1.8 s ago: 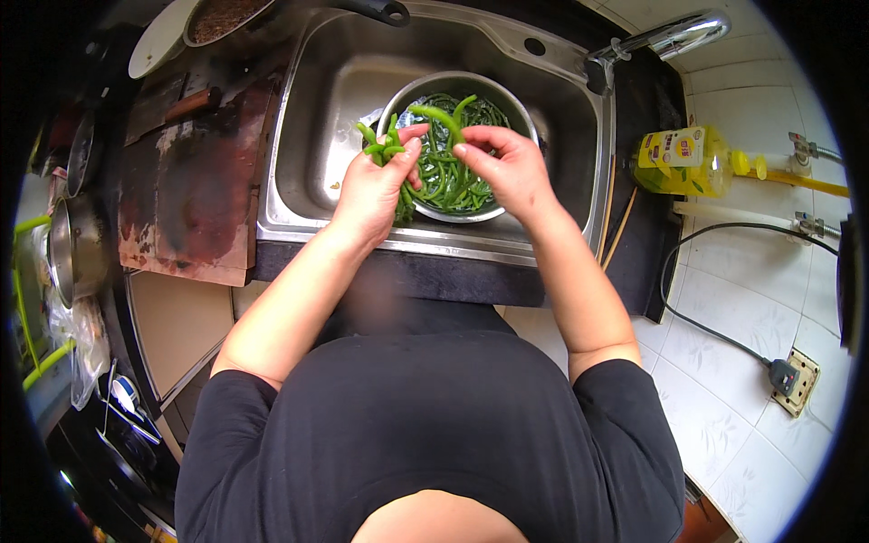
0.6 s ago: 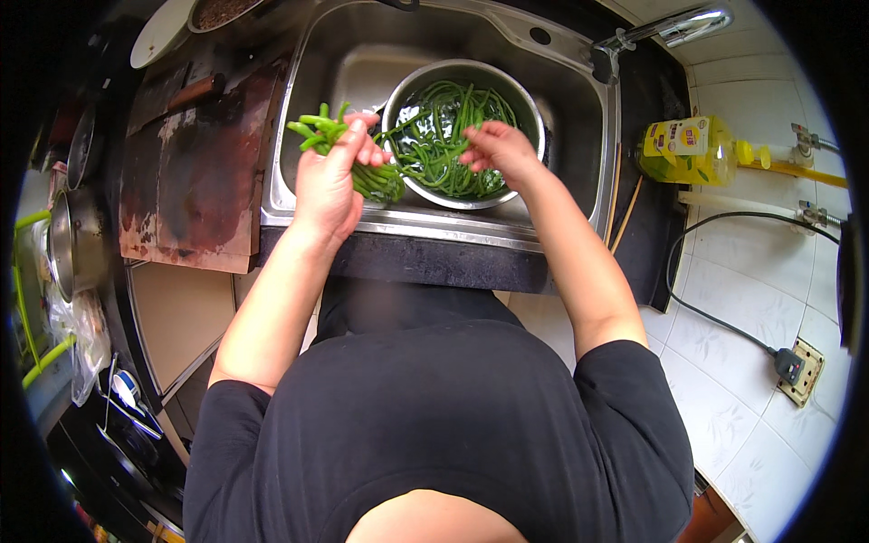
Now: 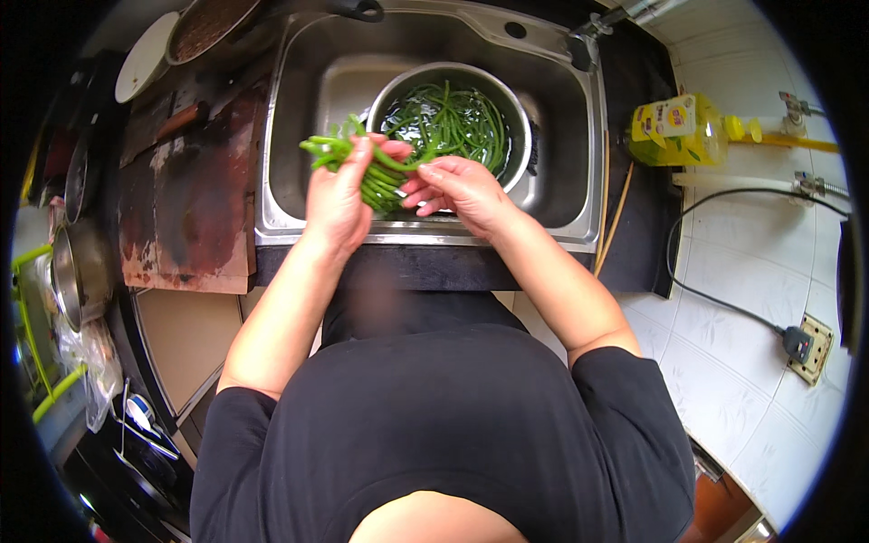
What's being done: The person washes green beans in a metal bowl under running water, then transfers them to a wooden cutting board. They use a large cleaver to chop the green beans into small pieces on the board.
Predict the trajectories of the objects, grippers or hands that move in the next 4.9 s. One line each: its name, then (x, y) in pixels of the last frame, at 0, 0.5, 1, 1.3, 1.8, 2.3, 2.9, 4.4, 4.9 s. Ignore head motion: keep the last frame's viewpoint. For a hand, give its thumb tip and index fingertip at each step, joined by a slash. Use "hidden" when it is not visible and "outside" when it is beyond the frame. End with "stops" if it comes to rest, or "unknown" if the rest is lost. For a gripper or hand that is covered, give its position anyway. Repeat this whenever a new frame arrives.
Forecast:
bunch of long green beans: (364, 166) (293, 170) (355, 162) (388, 161) (357, 161) (368, 159) (369, 165) (179, 143) (236, 143)
left hand: (359, 138)/(378, 138) (278, 145)/(292, 122) (381, 153)/(381, 151) (410, 155)/(417, 146) (342, 123)/(362, 123) (371, 126)/(387, 122) (356, 134)/(372, 112) (46, 175)/(54, 163) (184, 107)/(205, 95)
right hand: (424, 167)/(412, 174) (463, 140)/(468, 146) (481, 104)/(480, 113) (486, 91)/(477, 99) (466, 129)/(450, 132) (426, 211)/(404, 180) (430, 192)/(421, 166) (471, 162)/(463, 153) (459, 156)/(461, 149)

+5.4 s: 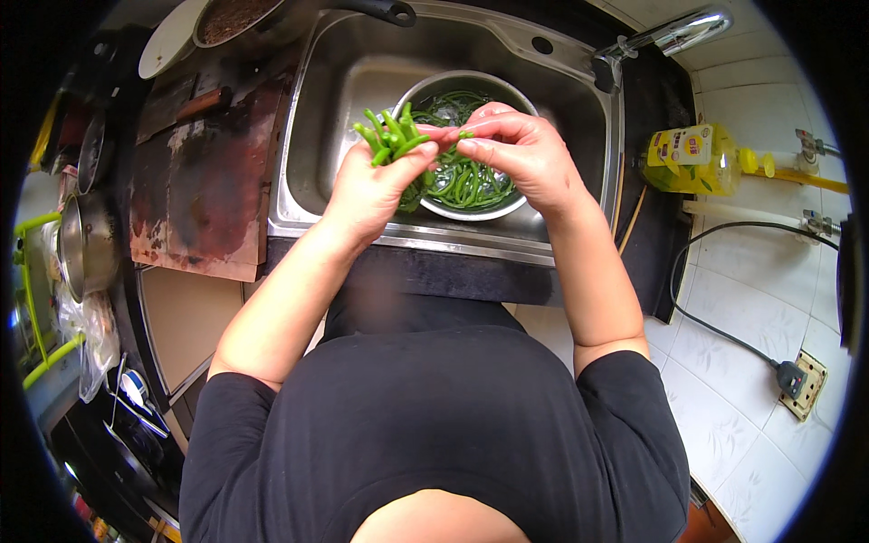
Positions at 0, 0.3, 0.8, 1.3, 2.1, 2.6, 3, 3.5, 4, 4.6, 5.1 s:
bunch of long green beans: (399, 152) (404, 159) (328, 159) (373, 158) (387, 157) (386, 154) (371, 153) (272, 137) (316, 158) (404, 169) (393, 164)
left hand: (432, 148)/(441, 133) (433, 163)/(437, 149) (332, 132)/(339, 120) (390, 141)/(393, 132) (404, 144)/(411, 133) (402, 141)/(411, 125) (385, 129)/(393, 123) (237, 99)/(248, 92) (319, 130)/(321, 122) (426, 157)/(431, 146) (410, 150)/(423, 134)
right hand: (464, 147)/(455, 137) (436, 152)/(428, 137) (452, 165)/(451, 151) (450, 140)/(445, 132) (430, 146)/(424, 134) (415, 170)/(416, 152) (416, 165)/(412, 140) (465, 186)/(450, 173) (485, 116)/(472, 116) (442, 140)/(446, 124) (448, 151)/(442, 141)

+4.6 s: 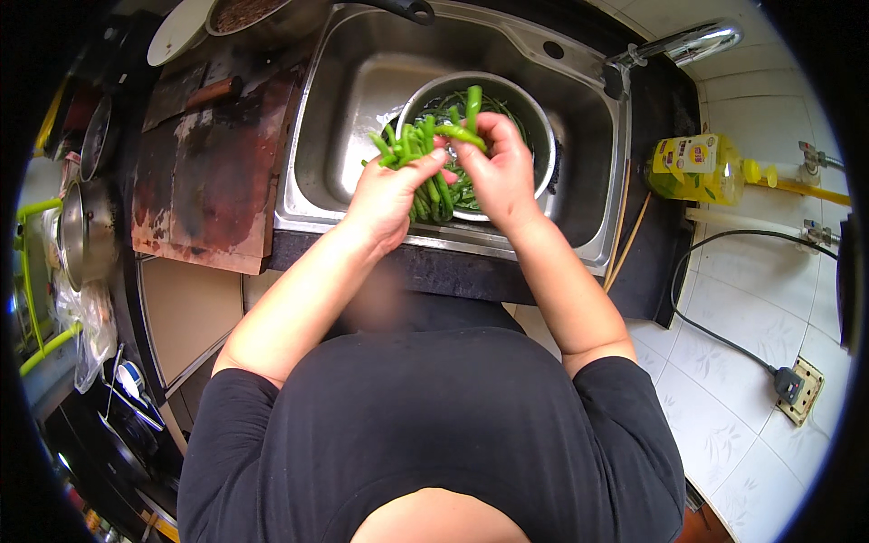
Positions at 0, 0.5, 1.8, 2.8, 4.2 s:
bunch of long green beans: (418, 166) (408, 160) (358, 130) hidden (191, 169)
left hand: (441, 155)/(445, 144) (426, 147)/(439, 132) (362, 103)/(372, 77) unknown
right hand: (456, 139)/(460, 123) (463, 150)/(457, 139) (475, 173)/(479, 137) (403, 135)/(397, 129) (242, 191)/(227, 140)

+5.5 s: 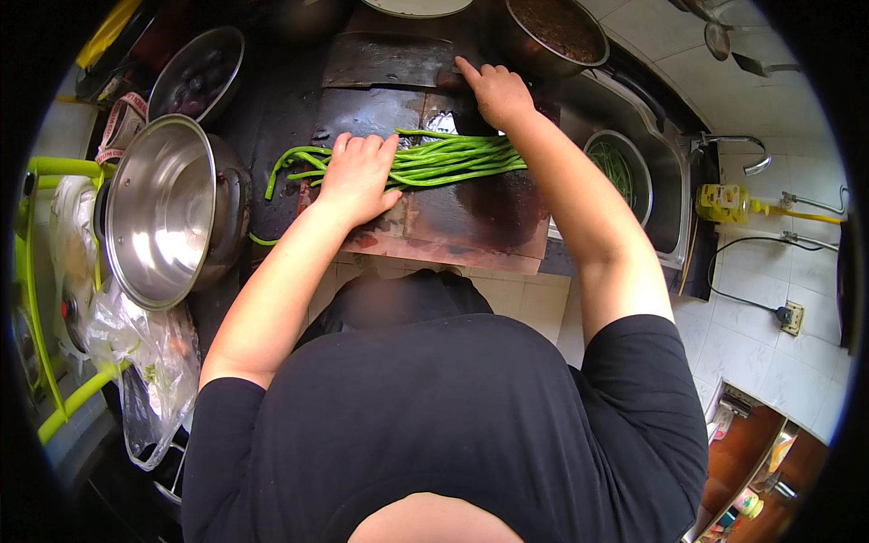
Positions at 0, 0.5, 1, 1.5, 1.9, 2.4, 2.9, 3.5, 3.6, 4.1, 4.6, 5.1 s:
bunch of long green beans: (407, 162) (419, 162) (405, 166) (404, 169) (407, 188) (459, 140) (450, 142) (413, 152) (410, 154) (426, 154) (441, 159) (482, 148)
large cleaver with wooden handle: (405, 64) (472, 64) (440, 157) (421, 162) (414, 148) (603, 177) (569, 186) (425, 80) (426, 81) (437, 80) stops
left hand: (392, 192)/(394, 137) (388, 190)/(384, 153) (385, 193)/(379, 153) (388, 188)/(383, 166) (385, 201)/(384, 187) (404, 115)/(401, 93) (414, 121)/(409, 110) (378, 168)/(374, 156) (378, 169)/(374, 157) (364, 181)/(362, 166) (354, 178)/(354, 164) (430, 132)/(424, 114)
right hand: (486, 95)/(460, 61) (510, 180)/(521, 132) (468, 218)/(473, 218) (452, 214)/(461, 220) (441, 208)/(449, 214) (586, 237)/(580, 248) (579, 252)/(574, 244) (480, 107)/(458, 95) (478, 107)/(459, 95) (443, 178)/(440, 174) (526, 160)/(528, 159) (550, 158)/(554, 151)

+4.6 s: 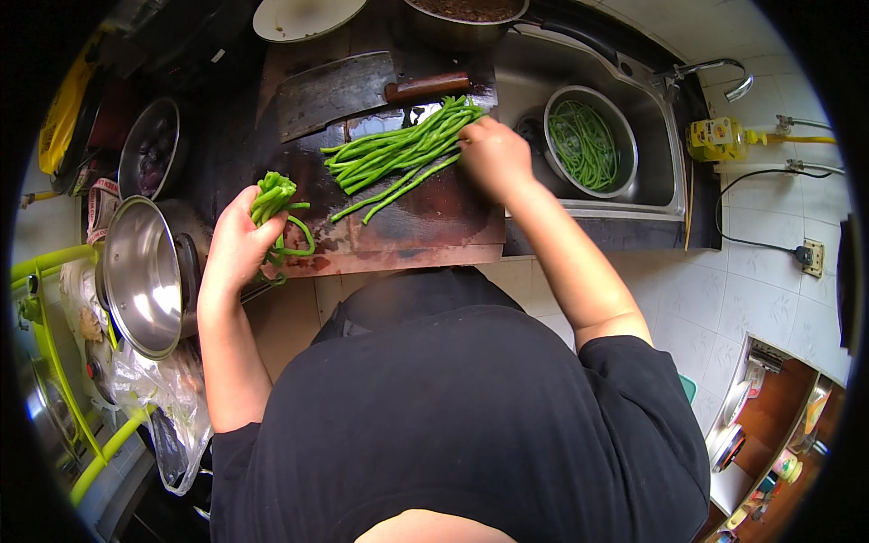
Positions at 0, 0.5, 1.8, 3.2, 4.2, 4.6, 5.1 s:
bunch of long green beans: (367, 170) (387, 152) (413, 151) (369, 180) (350, 192) (352, 195) (356, 197)
large cleaver with wooden handle: (350, 95) (350, 95) (350, 95) (350, 95) (351, 95) (459, 80) (455, 137)
left hand: (282, 214)/(281, 200) (324, 157)/(317, 139) (411, 189)/(391, 119) (371, 151)/(379, 141) (411, 184)/(386, 141) (421, 185)/(391, 138) (402, 167)/(391, 138)
right hand: (465, 143)/(468, 141) (494, 133)/(497, 125) (462, 167)/(449, 106) (433, 163)/(433, 146) (419, 118)/(386, 93) (491, 157)/(494, 130) (501, 217)/(498, 194)

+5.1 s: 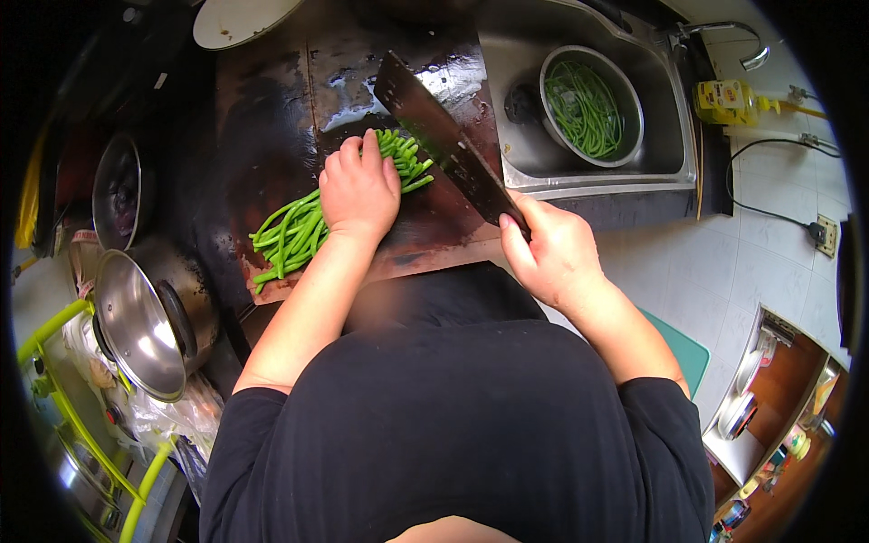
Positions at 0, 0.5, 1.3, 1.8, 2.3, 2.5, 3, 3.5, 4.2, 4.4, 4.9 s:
bunch of long green beans: (339, 204) (341, 204) (337, 205) (337, 205) (328, 210) (329, 209) (332, 208) (325, 211) stops
large cleaver with wooden handle: (441, 138) (419, 141) (419, 145) (429, 138) (408, 164) (396, 149) (421, 146) (407, 159) (423, 137) (412, 151) (397, 147)
left hand: (387, 163)/(370, 132) (388, 166)/(372, 136) (387, 165)/(371, 137) (382, 163)/(369, 137) (377, 171)/(364, 146) (377, 169)/(364, 146) (377, 166)/(366, 141) (378, 167)/(364, 152) stops
right hand: (505, 222)/(499, 194) (474, 212)/(482, 210) (484, 225)/(486, 214) (485, 219)/(483, 205) (476, 241)/(481, 231) (455, 224)/(462, 223) (487, 241)/(483, 218) (476, 244)/(473, 226) (477, 222)/(473, 202) (482, 243)/(478, 221) (459, 225)/(468, 224)

